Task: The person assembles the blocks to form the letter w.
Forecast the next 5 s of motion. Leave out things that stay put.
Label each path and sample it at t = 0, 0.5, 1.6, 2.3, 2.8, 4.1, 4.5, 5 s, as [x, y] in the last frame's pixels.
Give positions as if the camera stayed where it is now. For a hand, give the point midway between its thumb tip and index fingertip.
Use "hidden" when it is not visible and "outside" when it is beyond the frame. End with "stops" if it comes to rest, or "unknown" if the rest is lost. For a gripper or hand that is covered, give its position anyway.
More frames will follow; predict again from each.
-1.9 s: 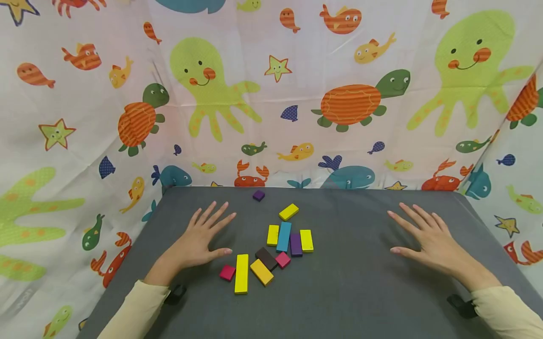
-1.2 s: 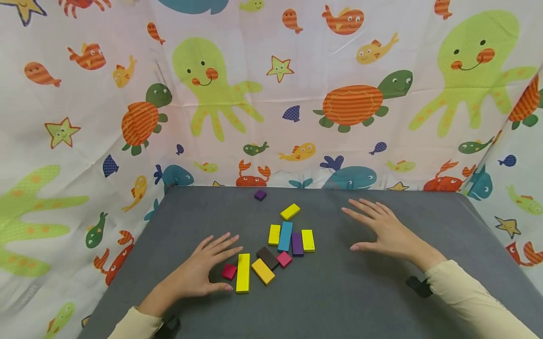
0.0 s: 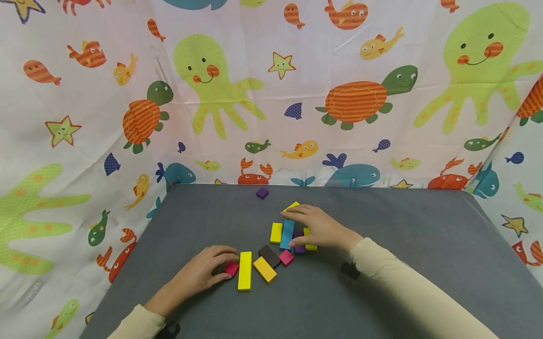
pink square block: [232, 269] [238, 243] stops
long yellow block: [245, 270] [245, 270] [246, 279] [250, 285] [250, 289] [264, 276] [264, 267] [259, 273]
short yellow block: [277, 233] [277, 233] [276, 231] [274, 229] [257, 238] [252, 246] [258, 236] [252, 241]
orange block: [265, 269] [265, 269] [265, 269] [265, 269] [265, 269] [272, 264] stops
left hand: [239, 267] [244, 259] [249, 289] [253, 296] [254, 300] [266, 284] [267, 276] [262, 283]
right hand: [287, 229] [285, 228] [277, 230] [275, 230] [258, 238] [253, 245] [258, 236] [253, 240]

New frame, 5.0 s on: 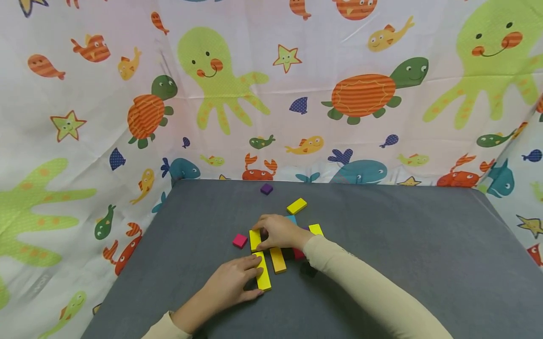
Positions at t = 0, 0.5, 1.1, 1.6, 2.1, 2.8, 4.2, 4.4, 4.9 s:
pink square block: [240, 240] [240, 240] [240, 240] [240, 240] [240, 240] [240, 240] [237, 239] [244, 239] [266, 262]
right hand: [256, 238] [254, 240] [255, 234] [256, 233] [256, 233] [245, 232] [240, 238] [247, 239] [267, 264]

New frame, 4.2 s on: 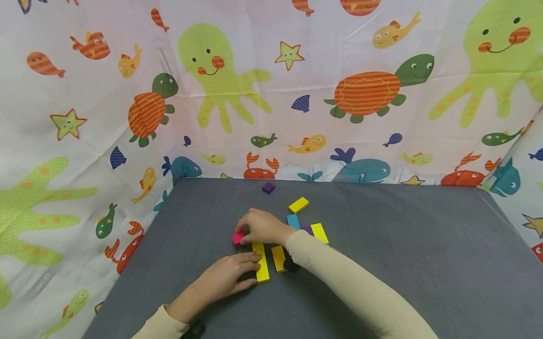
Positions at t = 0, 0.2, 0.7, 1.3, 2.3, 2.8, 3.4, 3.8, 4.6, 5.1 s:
pink square block: [238, 238] [245, 239] [267, 262] [274, 283] [274, 289] stops
right hand: [241, 238] [248, 239] [268, 264] [275, 283] [275, 290] stops

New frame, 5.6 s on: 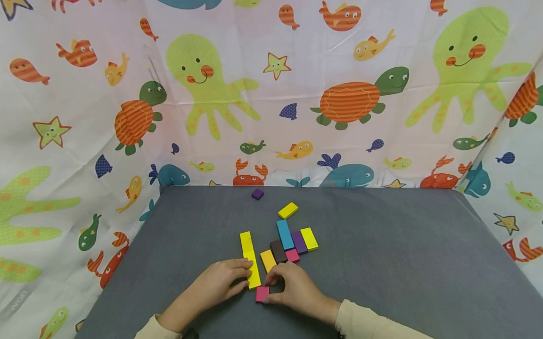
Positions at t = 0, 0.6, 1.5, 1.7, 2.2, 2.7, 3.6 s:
orange block: [268, 261] [267, 261] [270, 263] [272, 266] [273, 272] stops
purple rectangular block: [299, 241] [299, 235] [295, 229] stops
dark brown block: [277, 250] [272, 241] [264, 231] stops
pink square block: [293, 255] [288, 239] [282, 235] stops
long blue block: [285, 234] [279, 224] [275, 218] stops
right hand: [267, 290] [277, 261] [275, 261] [277, 265] [276, 271] stops

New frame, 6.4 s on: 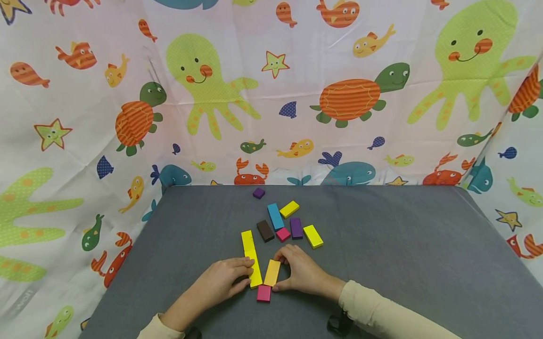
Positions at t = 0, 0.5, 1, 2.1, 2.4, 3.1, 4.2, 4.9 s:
purple rectangular block: [296, 228] [296, 228] [296, 228] [296, 227] [297, 230] [288, 248] [279, 244] [280, 245]
short yellow block: [313, 236] [313, 236] [313, 236] [317, 215] stops
right hand: [275, 272] [275, 273] [276, 269] [300, 225] [301, 228] [293, 247] [283, 241] [284, 241]

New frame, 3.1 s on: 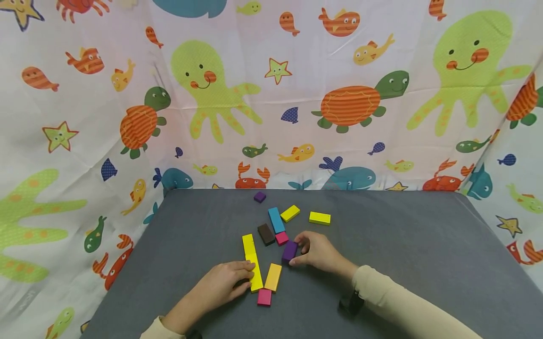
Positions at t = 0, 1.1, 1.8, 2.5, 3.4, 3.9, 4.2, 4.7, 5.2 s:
purple rectangular block: [289, 251] [280, 247] [281, 249] [280, 252] stops
pink square block: [282, 238] [277, 230] [277, 230] [277, 230] [277, 230] [277, 230] [277, 230] [277, 230] [270, 223]
long blue block: [276, 220] [276, 220] [276, 220] [276, 220] [276, 220] [276, 220] [276, 220] [276, 220] [271, 206]
right hand: [294, 250] [284, 244] [285, 245] [283, 248] [283, 249] [282, 250] [282, 249] [282, 242] [272, 234]

